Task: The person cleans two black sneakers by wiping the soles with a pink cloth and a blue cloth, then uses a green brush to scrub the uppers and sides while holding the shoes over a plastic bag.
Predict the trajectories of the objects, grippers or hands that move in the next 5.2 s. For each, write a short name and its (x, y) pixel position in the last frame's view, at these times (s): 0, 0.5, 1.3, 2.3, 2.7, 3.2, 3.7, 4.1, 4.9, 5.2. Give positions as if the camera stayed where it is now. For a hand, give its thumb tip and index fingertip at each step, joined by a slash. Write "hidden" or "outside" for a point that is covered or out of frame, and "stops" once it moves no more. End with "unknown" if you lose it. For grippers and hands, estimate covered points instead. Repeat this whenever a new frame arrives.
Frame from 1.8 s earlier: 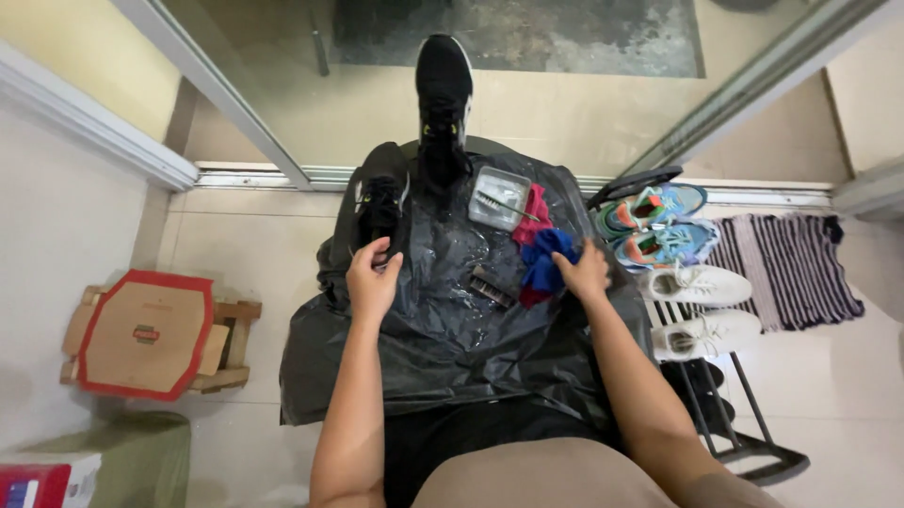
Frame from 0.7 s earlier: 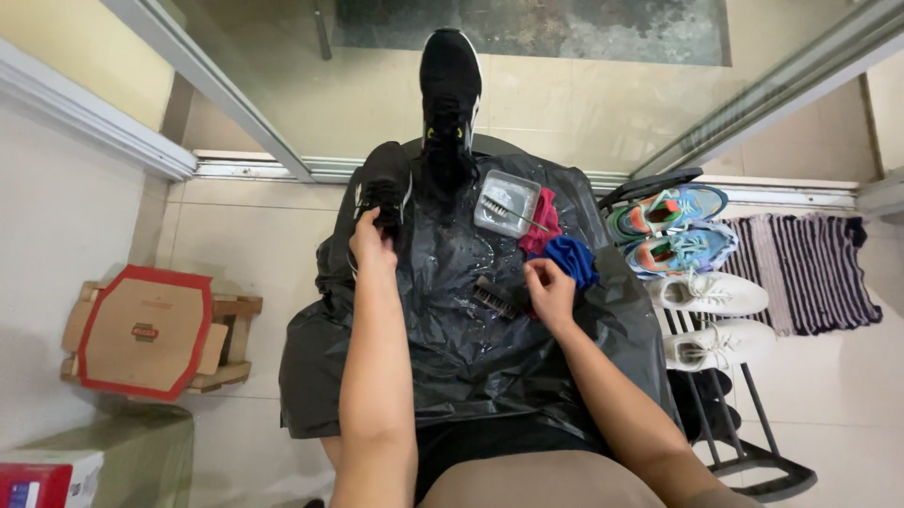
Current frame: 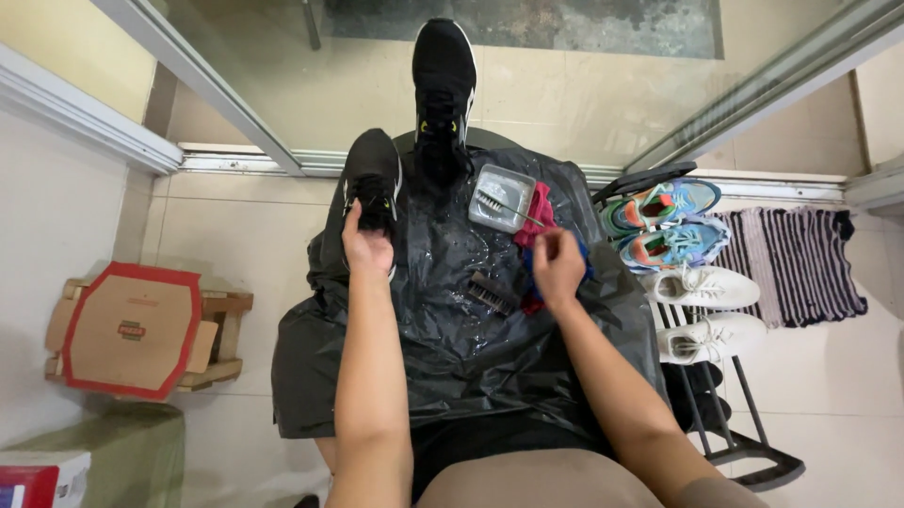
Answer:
black sneaker with white sole: (371, 190) (403, 244) (403, 252) (408, 255) (410, 254) (411, 254) (412, 254) (390, 235) (408, 262) (410, 261)
green scrub brush: (506, 209) (506, 209) (502, 206) (502, 197) (515, 203) (509, 212) (515, 209) (512, 190) (496, 193) (485, 199)
left hand: (358, 196)/(368, 198) (374, 258)/(388, 249) (390, 255)/(404, 253) (401, 258)/(413, 255) (406, 256)/(414, 253) (407, 256)/(415, 254) (407, 255)/(416, 252) (393, 263)/(385, 254) (441, 282)/(448, 277) (448, 287)/(450, 276)
right hand: (540, 239)/(545, 237) (489, 286)/(494, 280) (514, 218)/(524, 212) (508, 214)/(504, 208) (515, 221)/(523, 209) (515, 232)/(524, 220) (512, 230)/(528, 218) (514, 212)/(501, 211) (498, 222)/(506, 206) (492, 230)/(496, 216)

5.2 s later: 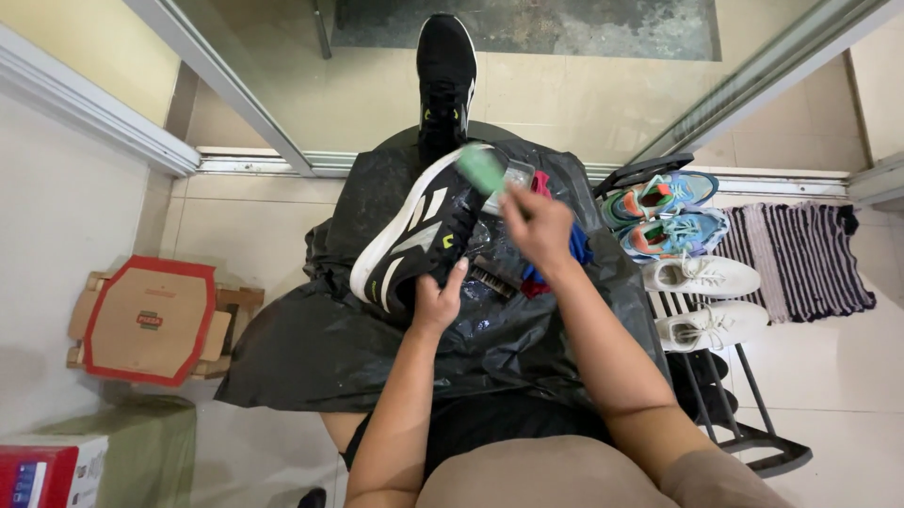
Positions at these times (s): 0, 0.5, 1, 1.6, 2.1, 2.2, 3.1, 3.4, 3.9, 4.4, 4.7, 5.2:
black sneaker with white sole: (422, 230) (430, 231) (430, 229) (430, 230) (426, 226) (430, 230) (424, 227) (425, 226) (422, 225) (422, 218) (419, 219) (447, 220)
green scrub brush: (493, 181) (494, 200) (476, 217) (491, 210) (467, 231) (497, 198) (496, 201) (494, 194) (475, 218) (451, 242) (496, 177) (498, 193)
left hand: (458, 255)/(460, 246) (461, 257)/(458, 244) (469, 257)/(465, 248) (471, 265)/(456, 276) (474, 266)/(454, 280) (480, 267)/(457, 279) (469, 265)/(451, 278) (468, 264)/(454, 279) (470, 257)/(454, 274) (469, 254)/(453, 271) (461, 245)/(456, 239) (457, 252)/(461, 243)
right hand: (499, 203)/(503, 191) (501, 215)/(505, 206) (487, 227)/(495, 230) (497, 227)/(509, 221) (481, 245)/(486, 240) (507, 215)/(519, 209) (506, 219)/(515, 212) (502, 213)/(513, 203) (489, 231)/(495, 226) (468, 256)/(473, 250) (511, 206)/(516, 187) (507, 217)/(519, 211)

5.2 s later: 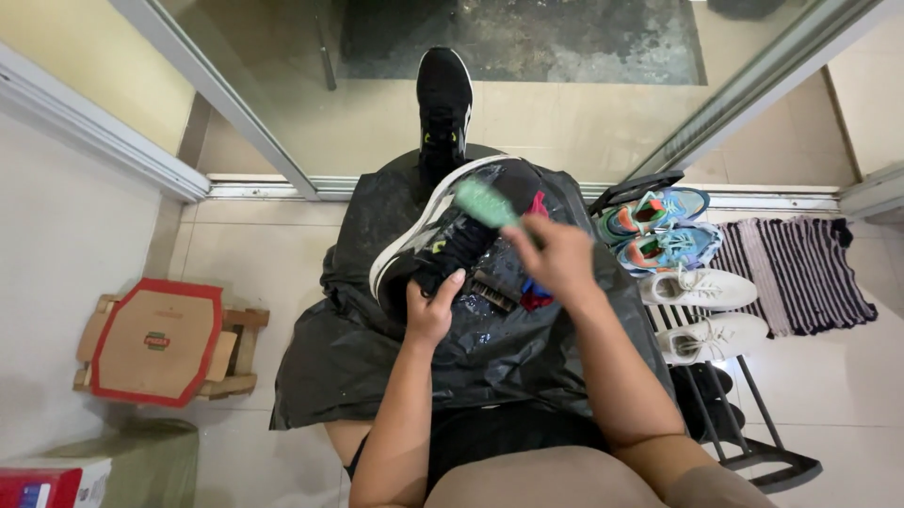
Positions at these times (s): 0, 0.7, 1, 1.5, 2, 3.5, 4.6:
black sneaker with white sole: (449, 237) (434, 238) (432, 238) (435, 234) (435, 217) (442, 227) (435, 231)
green scrub brush: (497, 212) (519, 187) (513, 190) (510, 199) (509, 216) (500, 215) (515, 177)
left hand: (459, 268)/(463, 260) (455, 268)/(458, 257) (454, 268)/(458, 258) (445, 267)/(452, 260) (445, 269)/(447, 254) (436, 281)/(445, 273) (471, 302)/(446, 246)
right hand: (507, 234)/(518, 228) (521, 211)/(527, 214) (519, 215)/(525, 216) (516, 225)/(520, 220) (518, 230)/(516, 238) (504, 221)/(518, 246) (517, 187)/(542, 215)

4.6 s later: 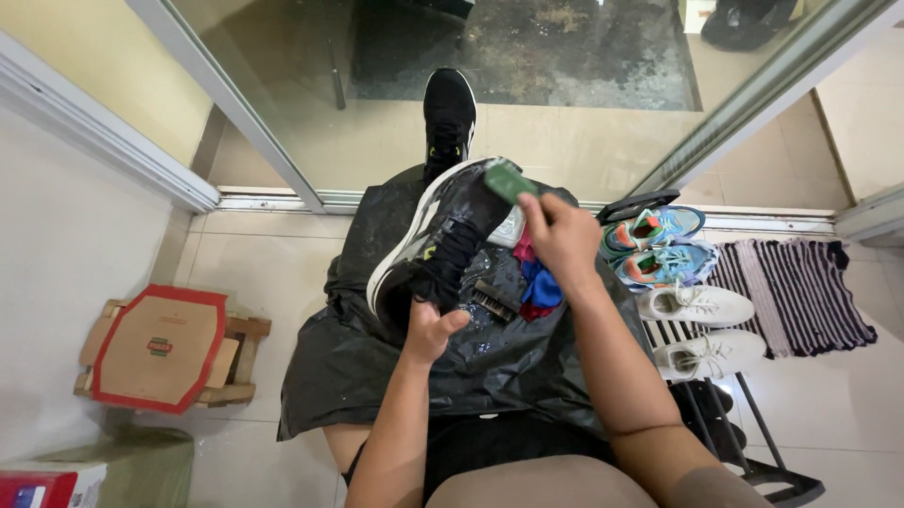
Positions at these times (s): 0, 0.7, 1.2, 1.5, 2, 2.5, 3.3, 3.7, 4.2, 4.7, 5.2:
black sneaker with white sole: (441, 240) (432, 224) (424, 231) (421, 230) (420, 226) (414, 216) (427, 219) (422, 231) (427, 235) (429, 233) (433, 228)
green scrub brush: (518, 190) (554, 165) (517, 214) (509, 213) (507, 220) (511, 208) (462, 206) (485, 166) (481, 172) (475, 188) (469, 196)
left hand: (474, 309)/(451, 255) (441, 286)/(439, 256) (426, 285)/(424, 250) (427, 285)/(422, 249) (424, 276)/(421, 239) (415, 269)/(407, 233) (430, 262)/(437, 238) (468, 290)/(447, 253) (472, 294)/(451, 256) (459, 288)/(443, 253) (448, 282)/(435, 250)
right hand: (520, 199)/(544, 226) (556, 177)/(552, 199) (522, 224)/(527, 217) (514, 224)/(515, 216) (511, 227)/(517, 224) (519, 213)/(523, 213) (477, 218)/(470, 205) (499, 184)/(493, 170) (496, 187)/(488, 175) (488, 202)/(483, 195) (484, 212)/(477, 201)

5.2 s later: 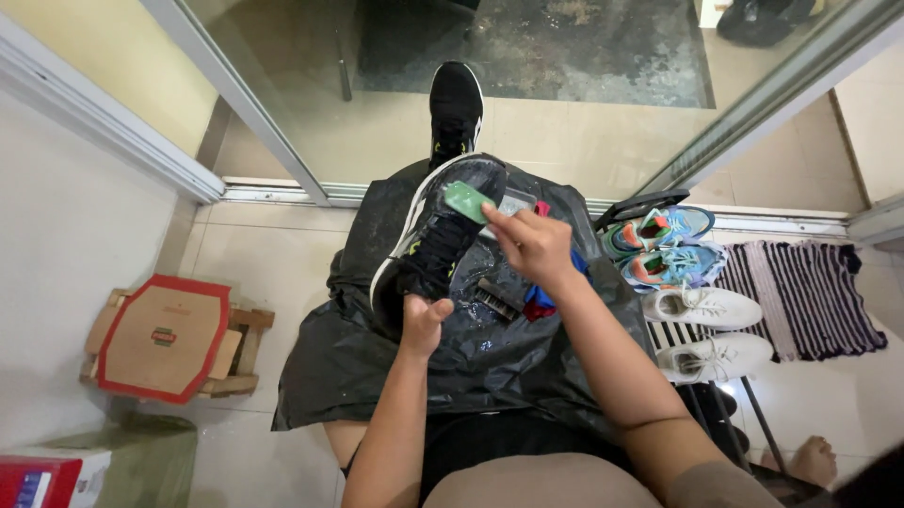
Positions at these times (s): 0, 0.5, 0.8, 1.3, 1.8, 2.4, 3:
green scrub brush: (477, 207) (475, 208) (470, 218) (464, 220) (479, 199) (465, 222) (477, 222)
left hand: (454, 293)/(441, 259) (440, 289)/(437, 252) (419, 294)/(418, 252) (409, 294)/(406, 250) (395, 296)/(401, 250) (388, 293)/(398, 254) (371, 286)/(393, 248)
right hand: (493, 224)/(486, 213) (493, 226)/(484, 214) (489, 233)/(479, 222) (481, 237)/(474, 226) (495, 218)/(491, 215) (479, 240)/(470, 220) (492, 240)/(486, 224)

